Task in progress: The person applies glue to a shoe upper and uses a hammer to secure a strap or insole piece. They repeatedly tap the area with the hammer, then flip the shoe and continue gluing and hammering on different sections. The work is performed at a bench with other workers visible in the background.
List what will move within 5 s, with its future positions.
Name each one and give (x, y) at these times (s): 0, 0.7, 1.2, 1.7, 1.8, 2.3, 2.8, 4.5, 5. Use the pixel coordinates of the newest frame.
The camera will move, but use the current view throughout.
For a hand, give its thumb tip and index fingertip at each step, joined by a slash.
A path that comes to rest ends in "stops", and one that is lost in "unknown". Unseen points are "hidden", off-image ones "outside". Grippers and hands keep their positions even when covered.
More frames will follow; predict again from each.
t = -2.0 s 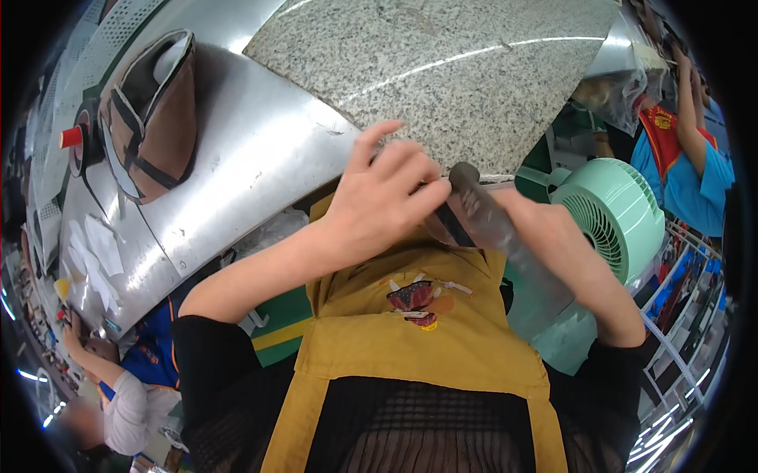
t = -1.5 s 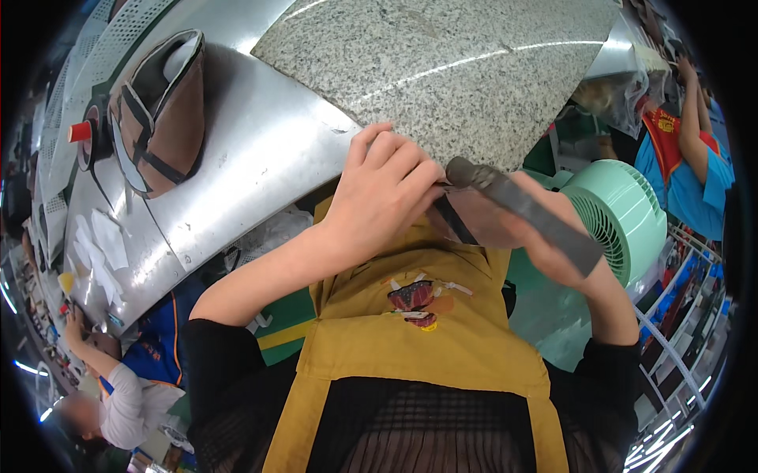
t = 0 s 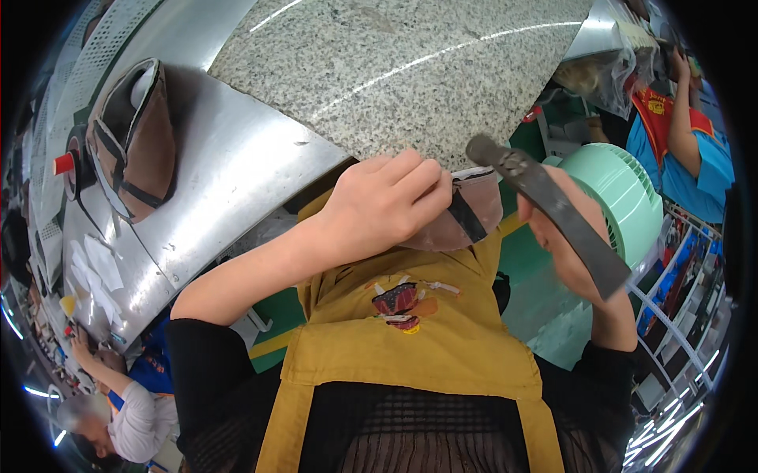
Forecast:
dark metal hammer: (539, 193) (522, 202) (527, 210) (500, 222) (510, 217) (484, 236) (494, 220) (509, 226) (526, 227)
brown shoe upper with black straps: (450, 215) (442, 219) (447, 219) (432, 219) (433, 221) (432, 222) (429, 225) (431, 223) (441, 222)
left hand: (420, 195)/(444, 178) (417, 189)/(432, 183) (406, 192)/(426, 186) (399, 190)/(415, 181) (397, 191)/(414, 184) (393, 195)/(413, 185) (397, 192)/(403, 186) (404, 197)/(423, 189) (405, 203)/(421, 193)
right hand: (529, 219)/(517, 175) (507, 234)/(497, 184) (501, 237)/(490, 195) (487, 243)/(477, 203) (491, 234)/(479, 195) (477, 244)/(469, 206) (478, 241)/(462, 200) (494, 246)/(480, 199) (476, 255)/(475, 203)

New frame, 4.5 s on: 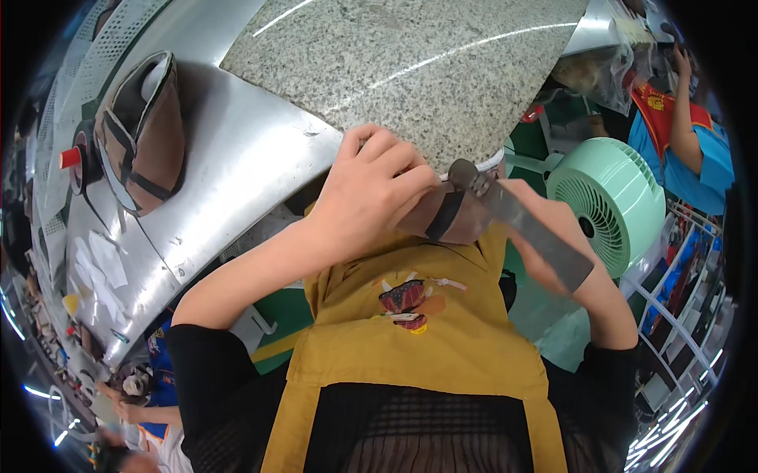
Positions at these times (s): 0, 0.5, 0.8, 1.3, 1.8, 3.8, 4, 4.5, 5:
dark metal hammer: (516, 215) (533, 213) (517, 214) (533, 213) (517, 222) (548, 158) (570, 149) (554, 178) (547, 192)
left hand: (413, 189)/(432, 181) (414, 195)/(430, 185) (414, 188)/(423, 183) (439, 179)/(451, 167) (416, 191)/(440, 181) (437, 191)/(437, 180) (440, 180)/(446, 169) (446, 173)/(455, 164) (439, 184)/(449, 176)
right hand: (503, 235)/(487, 189) (486, 243)/(484, 191) (490, 236)/(482, 190) (520, 223)/(513, 187) (505, 230)/(493, 196) (506, 182)/(513, 158) (542, 173)/(537, 160) (530, 199)/(526, 170) (528, 203)/(521, 168)

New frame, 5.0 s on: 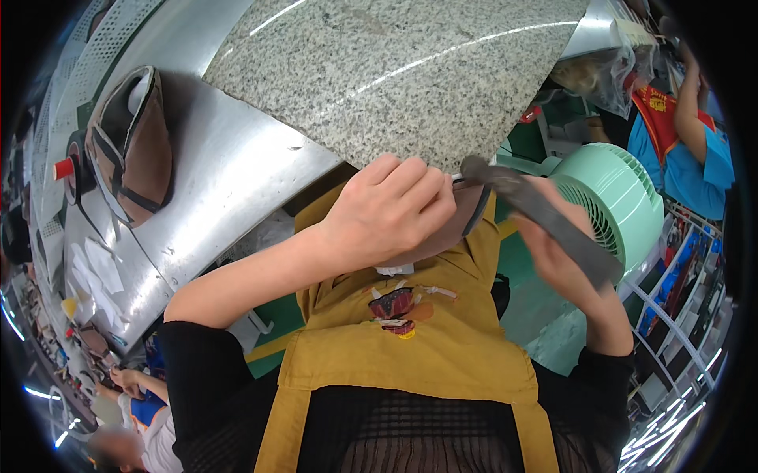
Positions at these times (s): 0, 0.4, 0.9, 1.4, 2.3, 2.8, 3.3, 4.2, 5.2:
dark metal hammer: (535, 207) (539, 194) (523, 213) (534, 198) (533, 214) (506, 222) (528, 212) (505, 209) (509, 235)
brown shoe upper with black straps: (434, 231) (432, 233) (429, 230) (423, 228) (428, 230) (418, 230) (427, 232) (425, 259) (409, 279)
left hand: (424, 196)/(434, 188) (418, 192)/(442, 185) (418, 192)/(442, 184) (407, 193)/(429, 181) (405, 202)/(426, 189) (398, 200)/(417, 188) (401, 207)/(412, 198) (420, 239)/(428, 232) (396, 279)/(394, 267)
right hand: (516, 218)/(509, 181) (511, 209)/(507, 182) (506, 216)/(504, 188) (510, 225)/(500, 191) (501, 230)/(487, 194) (488, 236)/(476, 196) (489, 235)/(474, 199) (458, 241)/(465, 209) (465, 254)/(483, 236)

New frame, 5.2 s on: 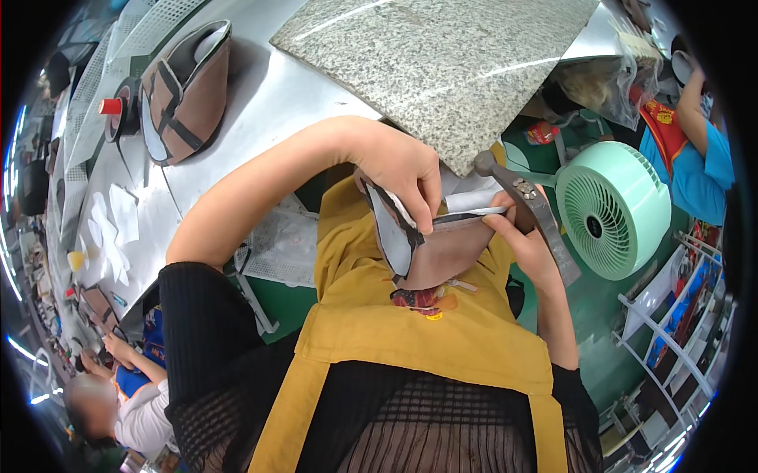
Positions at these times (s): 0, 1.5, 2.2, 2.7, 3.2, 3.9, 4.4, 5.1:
dark metal hammer: (527, 201) (535, 184) (568, 156) (551, 172) (543, 169) (539, 164) (533, 174) (550, 163)
brown shoe upper with black straps: (432, 239) (439, 219) (434, 196) (434, 198) stops
left hand: (420, 232)/(418, 227) (451, 184)/(443, 185) (452, 153)/(460, 147) (455, 153)/(460, 147) (452, 158)/(462, 151) (444, 168)/(465, 156) (447, 166)/(463, 155) (438, 172)/(457, 156)
right hand: (487, 219)/(503, 202) (504, 195)/(518, 182) (547, 165)/(539, 157) (529, 187)/(525, 159) (524, 175)/(519, 157) (521, 181)/(513, 153) (518, 176)/(512, 156) (515, 191)/(510, 154)

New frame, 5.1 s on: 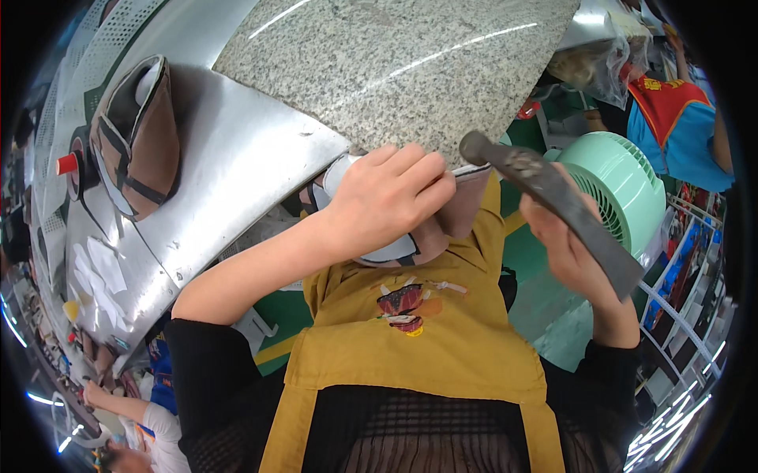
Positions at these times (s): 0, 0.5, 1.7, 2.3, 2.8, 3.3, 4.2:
dark metal hammer: (548, 192) (534, 198) (535, 200) (509, 214) (490, 224) (505, 218) (499, 171)
left hand: (423, 197)/(443, 179) (419, 197)/(429, 186) (414, 200)/(432, 183) (408, 201)/(426, 186) (412, 201)/(422, 186) (411, 199)/(419, 191) (412, 194)/(403, 170)
right hand: (509, 222)/(503, 181) (508, 212)/(499, 183) (496, 228)/(486, 189) (487, 231)/(479, 192) (478, 226)/(467, 194) (478, 230)/(466, 193) (479, 202)/(463, 177)

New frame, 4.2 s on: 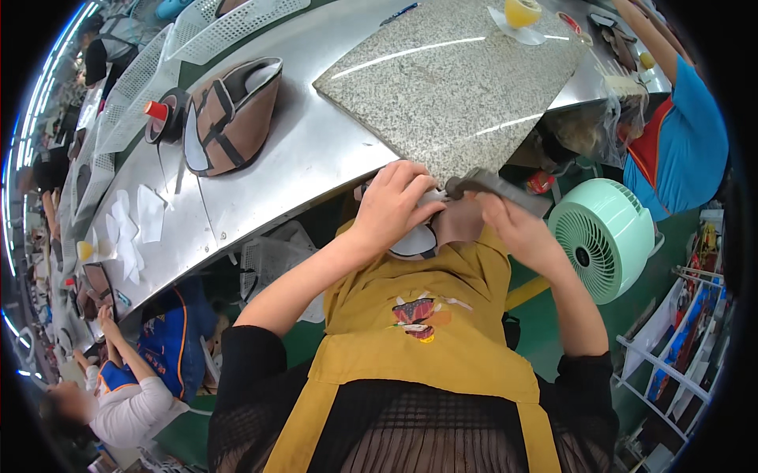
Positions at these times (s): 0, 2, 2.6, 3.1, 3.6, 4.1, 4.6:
dark metal hammer: (500, 189) (512, 116) (508, 119) (505, 117) (527, 81) stops
brown shoe upper with black straps: (432, 222) (414, 169) (414, 112) outside stops
brown shoe upper with black straps: (231, 118) (231, 118) (231, 118) (231, 118) (246, 92) (419, 95) (424, 104)
left hand: (436, 208)/(432, 185) (351, 157)/(374, 142) (325, 84)/(346, 71) (290, 51)/(275, 56) (276, 79)/(275, 59) (351, 105)/(362, 102) (496, 46)/(500, 46)
right hand: (484, 209)/(473, 194) (469, 120)/(458, 124) (531, 127)/(510, 123) (519, 150)/(519, 134) (515, 118)/(511, 92) (547, 63)/(543, 45) (500, 17)/outside

